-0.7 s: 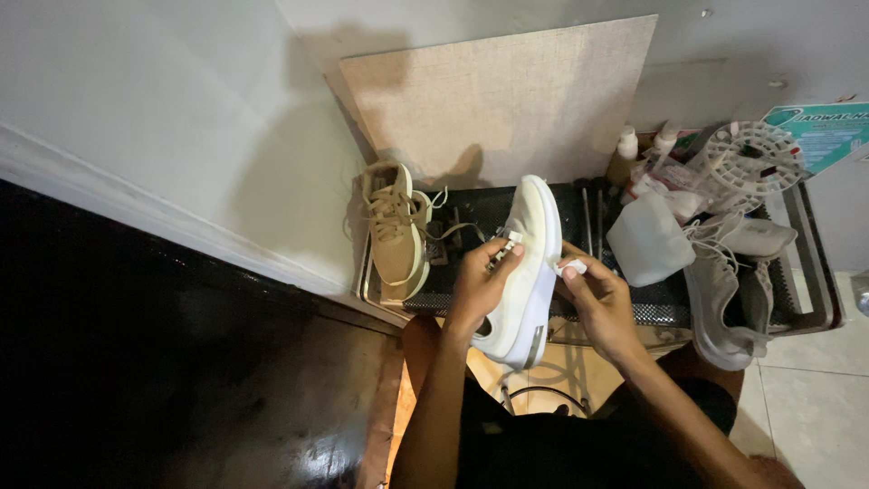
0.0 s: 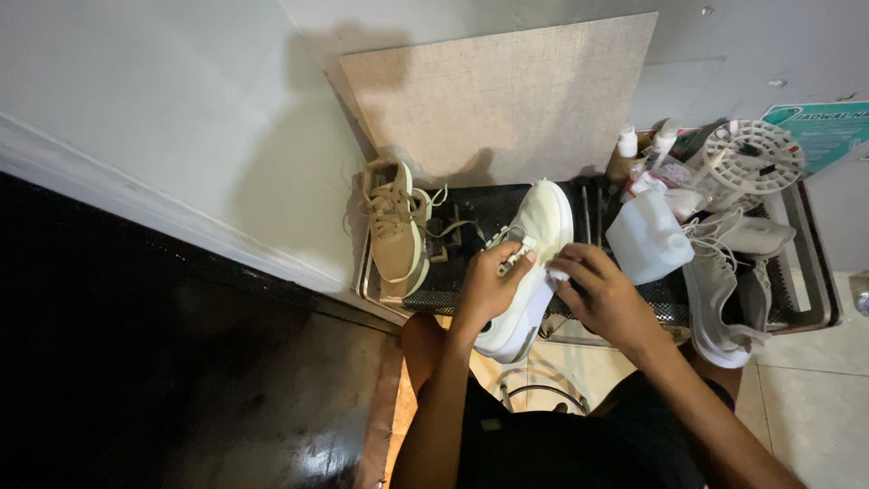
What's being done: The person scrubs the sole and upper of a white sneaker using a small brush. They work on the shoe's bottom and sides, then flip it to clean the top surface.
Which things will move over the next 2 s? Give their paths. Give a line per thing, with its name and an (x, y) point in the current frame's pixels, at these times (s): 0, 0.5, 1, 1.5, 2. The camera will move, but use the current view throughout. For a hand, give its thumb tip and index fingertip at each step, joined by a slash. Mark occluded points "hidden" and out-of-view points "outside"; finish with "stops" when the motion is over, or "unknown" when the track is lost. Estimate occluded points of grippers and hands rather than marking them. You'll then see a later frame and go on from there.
small crumpled white wad: (557, 274) (553, 277) (553, 270) (548, 273) (578, 255)
right hand: (558, 279)/(550, 264) (556, 281)/(549, 270) (556, 275)/(549, 263) (549, 282)/(540, 268) (572, 257)/(568, 252)

